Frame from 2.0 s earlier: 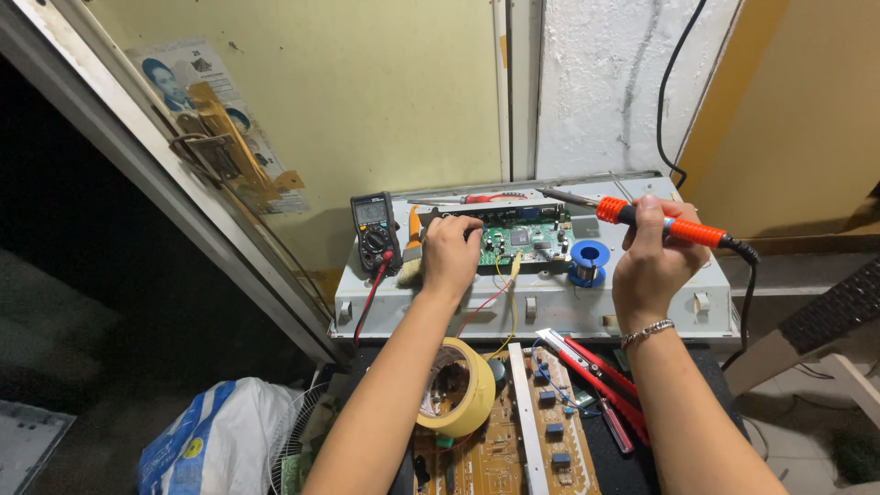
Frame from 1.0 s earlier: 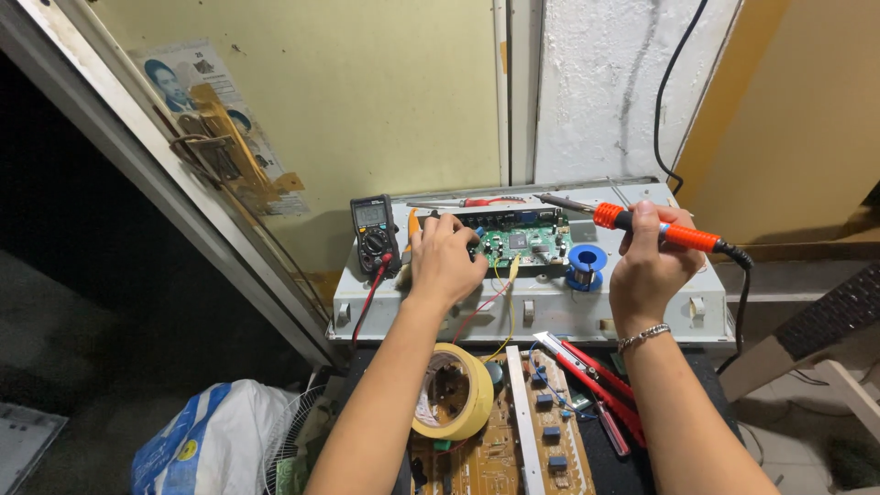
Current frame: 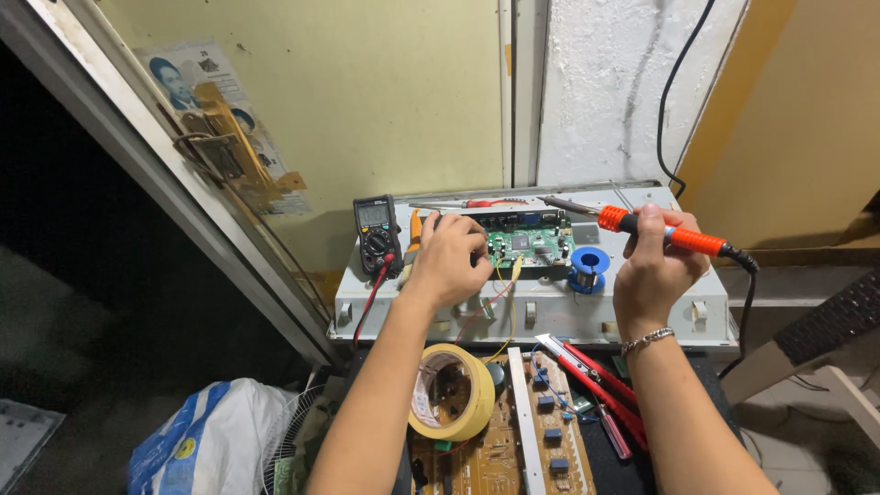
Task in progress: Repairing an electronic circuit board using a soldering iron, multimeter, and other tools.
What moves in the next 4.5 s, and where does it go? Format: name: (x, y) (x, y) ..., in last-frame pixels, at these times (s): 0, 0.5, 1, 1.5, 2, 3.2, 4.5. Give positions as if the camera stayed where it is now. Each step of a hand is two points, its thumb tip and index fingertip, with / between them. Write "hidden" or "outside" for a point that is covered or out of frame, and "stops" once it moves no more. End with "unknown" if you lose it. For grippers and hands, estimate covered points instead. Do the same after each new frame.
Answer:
orange soldering iron: (646, 227) (638, 229) (635, 228) (622, 231) (602, 233) (569, 230) (563, 230)
thin green wire with blue tip: hidden (480, 234) (481, 230) (478, 230) (472, 220) (546, 234) (542, 236)
left hand: (485, 261)/(480, 264) (477, 231)/(473, 232) (476, 228)/(476, 229) (471, 229)/(471, 233) (463, 221)/(466, 220) (537, 246)/(543, 232) (533, 235)/(534, 242)
right hand: (653, 203)/(641, 215) (648, 209)/(640, 226) (646, 209)/(639, 226) (631, 210)/(620, 223) (601, 213)/(596, 224) (551, 234)/(556, 212) (548, 237)/(546, 217)

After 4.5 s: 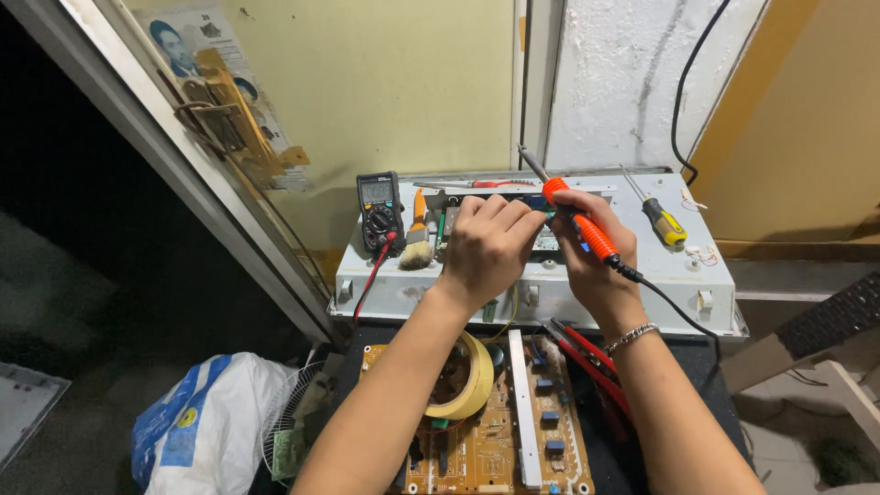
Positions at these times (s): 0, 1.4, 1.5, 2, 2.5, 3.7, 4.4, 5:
orange soldering iron: (571, 210) (587, 223) (583, 225) (563, 235) (534, 246) (527, 229) (538, 218) (540, 217)
thin green wire with blue tip: (549, 216) (488, 212) stops
left hand: (539, 215)/(540, 222) (484, 208)/(483, 204) stops
right hand: (554, 217)/(554, 196) (583, 210)/(575, 207) (580, 210)/(572, 209) (555, 221)/(547, 221) (527, 235)/(523, 233) (525, 212)/(525, 225) (533, 202)/(529, 210) (533, 202)/(528, 212)

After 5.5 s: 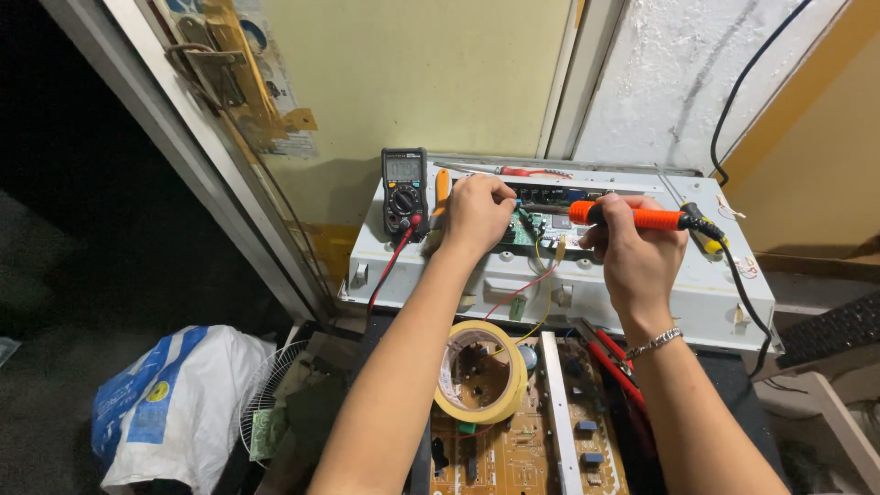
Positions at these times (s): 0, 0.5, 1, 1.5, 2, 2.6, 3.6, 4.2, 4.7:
right hand: (603, 198)/(592, 208) (613, 199)/(602, 208) (618, 199)/(607, 209) (618, 200)/(607, 210) (617, 201)/(606, 213) (618, 202)/(608, 212) (627, 199)/(614, 209) (625, 200)/(610, 210) (620, 199)/(605, 208)

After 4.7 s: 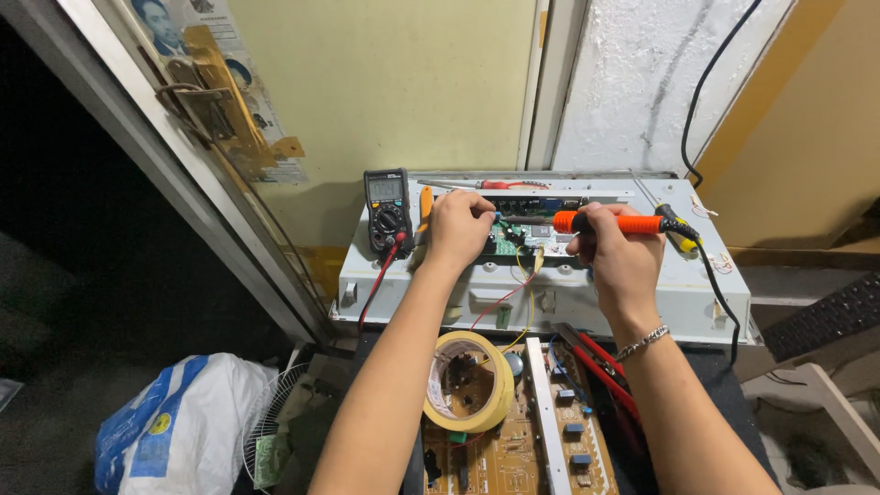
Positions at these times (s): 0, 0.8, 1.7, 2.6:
orange soldering iron: (588, 223) (587, 223) (633, 222) (645, 223)
right hand: (589, 207)/(576, 216) (585, 208)/(574, 218) (639, 204)/(623, 205) (654, 207)/(636, 206)

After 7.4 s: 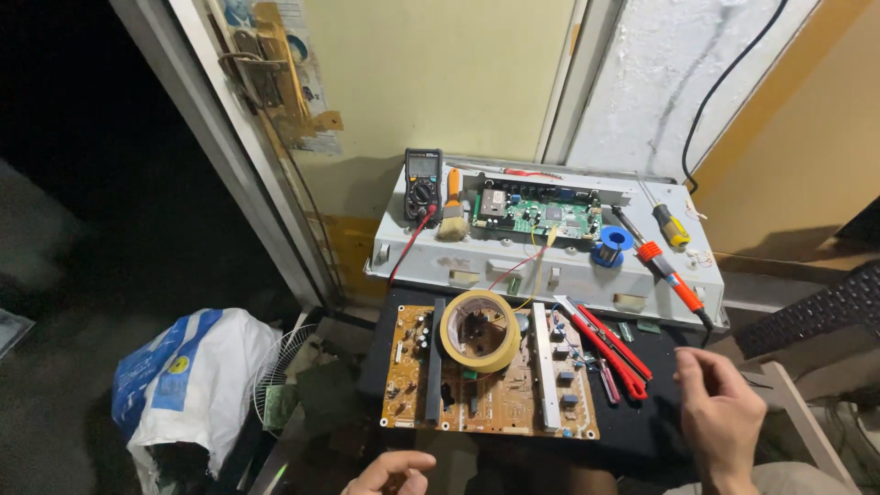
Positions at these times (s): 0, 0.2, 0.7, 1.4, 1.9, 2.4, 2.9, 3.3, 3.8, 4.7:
red utility knife and cutters: (610, 348) (610, 348) (627, 348) (680, 349) (685, 362) (688, 373) (687, 383) (708, 362) (611, 253) (598, 248)
left hand: (422, 473)/(429, 450) (415, 443)/(419, 427) (449, 402)/(418, 348) (450, 404)/(425, 356) (447, 404)/(424, 359) (447, 406)/(423, 357) (447, 387)/(416, 335) (461, 283)/(455, 258) (485, 242)/(494, 227) (481, 243)/(489, 215)
right hand: (686, 357)/(682, 354) (634, 369)/(644, 353) (643, 368)/(649, 370) (690, 342)/(697, 342) (658, 322)/(650, 346) (650, 324)/(646, 358) (637, 343)/(636, 342) (674, 317)/(664, 314) (576, 237)/(580, 226) (568, 238)/(573, 220)

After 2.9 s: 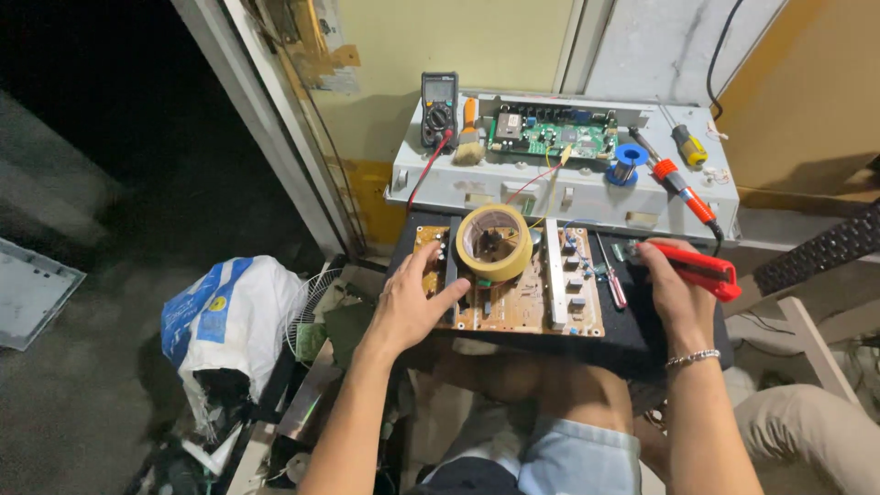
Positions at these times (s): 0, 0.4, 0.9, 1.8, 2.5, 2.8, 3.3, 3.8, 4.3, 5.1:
red utility knife and cutters: (689, 265) (710, 245) (621, 144) (608, 137) (671, 124) (647, 143) (617, 177) (606, 157) stops
orange-handled paintbrush: (469, 133) (469, 133) (469, 133) (469, 133) (469, 133) (472, 130) (478, 101) (546, 123) (563, 148) (549, 146)
left hand: (464, 282)/(435, 244) (477, 191)/(472, 171) (501, 162)/(510, 146) (498, 163)/(505, 134) (473, 158)/(474, 150) (474, 151)/(474, 149) (462, 141)/(463, 136) (495, 155)/(499, 151) (488, 144)/(495, 125) (459, 144)/(432, 106)
right hand: (646, 247)/(646, 248) (683, 220)/(675, 221) (591, 148)/(595, 138) (583, 150)/(588, 133) (644, 155)/(637, 163) (609, 195)/(630, 189) (596, 195)/(609, 190) (578, 97)/(549, 103) (564, 135)/(557, 135) (556, 133)/(544, 140)

